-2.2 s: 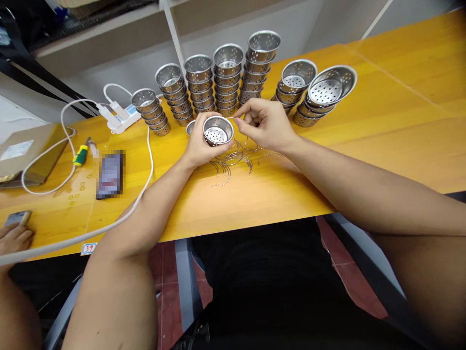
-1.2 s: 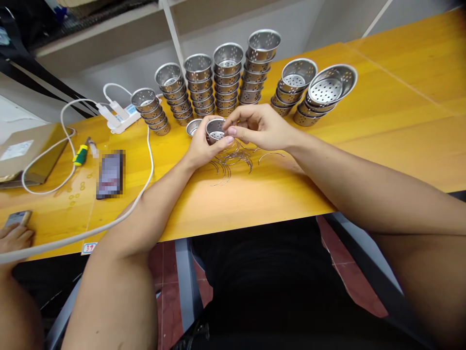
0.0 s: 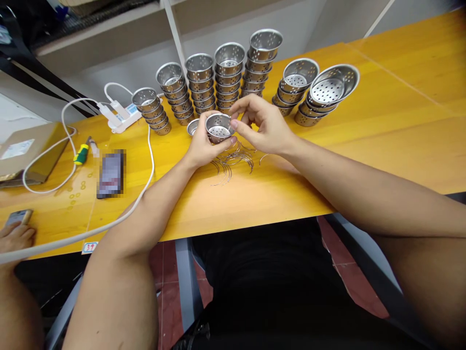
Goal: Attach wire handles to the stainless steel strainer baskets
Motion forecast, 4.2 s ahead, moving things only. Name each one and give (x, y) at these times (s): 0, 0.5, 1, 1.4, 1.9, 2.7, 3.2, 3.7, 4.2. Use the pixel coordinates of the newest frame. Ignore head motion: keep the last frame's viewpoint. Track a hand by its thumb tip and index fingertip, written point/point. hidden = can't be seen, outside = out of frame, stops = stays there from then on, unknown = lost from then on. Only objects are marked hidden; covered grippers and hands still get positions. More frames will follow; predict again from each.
perforated steel strainer basket: (219, 127) (217, 127) (219, 128) (227, 129) (257, 115) (262, 118) (265, 120) stops
perforated steel strainer basket: (193, 127) (193, 127) (193, 127) (193, 127) (193, 127) (200, 128) (201, 127) (208, 129) (206, 122)
left hand: (233, 143)/(220, 114) (231, 142)/(218, 112) (233, 143)/(220, 108) (235, 153)/(221, 111) (227, 141)/(221, 112) (207, 131)/(192, 108) (210, 133)/(198, 112) (214, 139)/(200, 114) (220, 132)/(198, 106)
right hand: (224, 132)/(227, 119) (225, 136)/(225, 125) (226, 145)/(220, 135) (220, 156)/(214, 120) (245, 130)/(250, 103) (252, 130)/(253, 119) (244, 132)/(240, 124) (242, 128)/(237, 123) (241, 129)/(233, 125)

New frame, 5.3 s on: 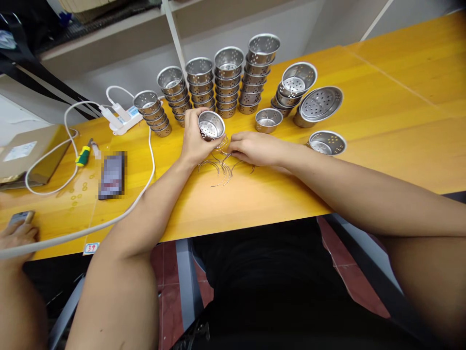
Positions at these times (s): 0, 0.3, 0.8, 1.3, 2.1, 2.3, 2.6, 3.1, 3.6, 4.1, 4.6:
perforated steel strainer basket: (210, 126) (210, 125) (209, 123) (217, 127) (225, 132) (221, 131) (221, 133) (222, 132) (221, 130) (220, 129) (226, 133)
thin curved wire handle: hidden (228, 148) (239, 128) (230, 117) (228, 121) (225, 126) (228, 133) (228, 132) (233, 126) hidden hidden
left hand: (228, 137)/(208, 112) (225, 139)/(205, 110) (218, 140)/(202, 110) (222, 149)/(214, 113) (238, 153)/(225, 117) (230, 148)/(222, 117) (232, 153)/(226, 119) (233, 150)/(226, 119) (230, 149)/(222, 115) (231, 148)/(222, 114) (231, 155)/(221, 112)
right hand: (231, 153)/(228, 158) (232, 152)/(230, 153) (234, 126)/(236, 125) (229, 123)/(232, 121) (221, 123)/(226, 120) (222, 132)/(226, 129) (228, 144)/(233, 134) (228, 142)/(235, 134) (229, 132)/(230, 125) (227, 145)/(224, 138) (226, 155)/(213, 121)

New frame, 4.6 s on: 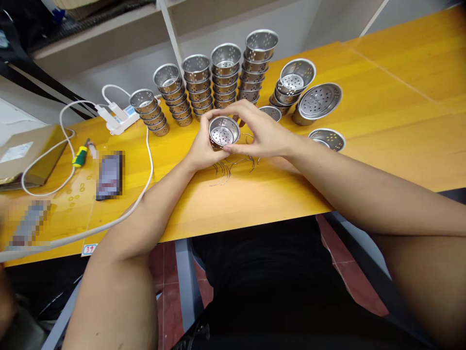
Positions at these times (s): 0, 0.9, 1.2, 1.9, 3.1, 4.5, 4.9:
perforated steel strainer basket: (224, 132) (263, 114) stops
perforated steel strainer basket: (261, 43) (261, 43) (261, 43) (261, 43) (268, 22) (231, 115) (219, 128)
perforated steel strainer basket: hidden hidden hidden hidden (256, 40) (191, 122) (182, 122)
perforated steel strainer basket: hidden hidden hidden hidden (249, 62) (193, 132) hidden
left hand: (229, 154)/(219, 111) (223, 144)/(215, 110) (217, 137)/(207, 107) (219, 137)/(211, 111) (223, 143)/(205, 102) (210, 132)/(193, 101) (226, 149)/(215, 109)
right hand: (224, 154)/(211, 120) (260, 124)/(257, 105) (258, 123)/(259, 116) (266, 71)/(280, 2) (246, 80)/(241, 35) (219, 135)/(220, 87) (213, 146)/(212, 105)

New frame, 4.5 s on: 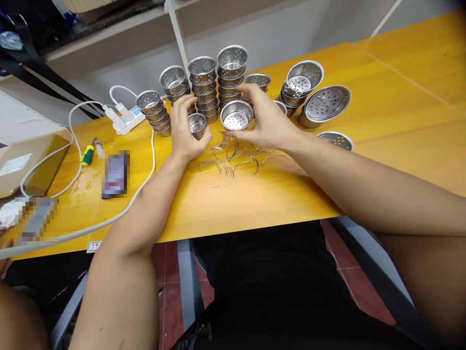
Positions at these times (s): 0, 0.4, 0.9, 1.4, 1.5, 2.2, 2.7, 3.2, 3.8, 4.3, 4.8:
perforated steel strainer basket: (237, 117) (224, 129) (213, 121) (215, 123) (215, 121) (212, 125) (222, 130) (219, 131) (221, 131) (218, 127) (216, 126)
thin curved wire handle: hidden hidden hidden hidden (227, 149) (234, 112) (227, 118) (223, 125) (225, 130) (229, 124) hidden
left hand: (214, 133)/(198, 102) (230, 150)/(220, 110) (225, 133)/(208, 106) (227, 138)/(212, 110) (226, 137)/(211, 109) (227, 138)/(210, 109) (238, 151)/(221, 112) (230, 145)/(222, 118) (233, 148)/(225, 117) (231, 144)/(220, 113) (226, 143)/(215, 108)
right hand: (224, 136)/(226, 88) (217, 147)/(217, 106) (227, 152)/(218, 146) (228, 149)/(228, 153) (228, 148)/(226, 151) (232, 118)/(234, 117) (220, 122)/(225, 123) (221, 127)/(223, 128) (222, 142)/(232, 131) (223, 136)/(226, 122) (221, 142)/(217, 130)

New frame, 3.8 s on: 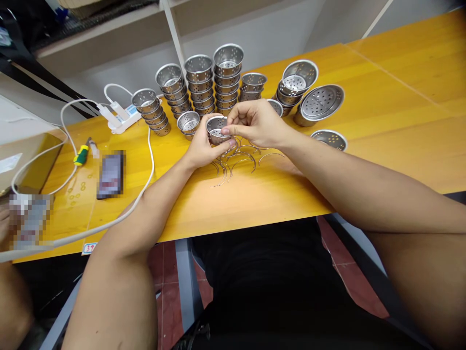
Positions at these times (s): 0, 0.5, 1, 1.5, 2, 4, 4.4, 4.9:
perforated steel strainer basket: (218, 129) (215, 126) (213, 124) (214, 124) (230, 127) (274, 97) (274, 98) (272, 101)
left hand: (230, 147)/(222, 116) (228, 143)/(216, 112) (223, 142)/(212, 107) (227, 141)/(214, 105) (234, 152)/(218, 107) (158, 121)/(143, 127) (134, 149)/(141, 147) (176, 239)/(183, 213)
right hand: (219, 140)/(228, 130) (219, 134)/(222, 120) (218, 141)/(214, 129) (218, 141)/(215, 131) (226, 147)/(218, 111) (259, 105)/(253, 96) (257, 106)/(251, 96) (251, 109)/(245, 102)

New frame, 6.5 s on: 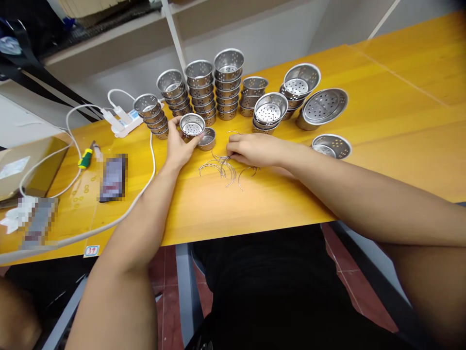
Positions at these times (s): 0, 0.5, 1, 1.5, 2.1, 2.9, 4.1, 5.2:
perforated steel strainer basket: (192, 126) (190, 128) (192, 130) (197, 132) (202, 134) (216, 143) (211, 142) (222, 134)
thin curved wire handle: hidden (228, 151) (227, 130) (223, 124) (223, 126) (221, 132) (218, 144) hidden
left hand: (207, 135)/(183, 119) (209, 135)/(184, 114) (210, 144)/(187, 116) (214, 149)/(192, 117) (217, 153)/(197, 119) (230, 169)/(212, 129) (226, 162)/(215, 129) (228, 165)/(210, 119)
right hand: (232, 155)/(232, 159) (233, 151)/(229, 154) (226, 132)/(229, 131) (219, 132)/(227, 129) (218, 133)/(229, 130) (210, 136)/(225, 134) (218, 158)/(224, 144) (220, 154)/(210, 114)

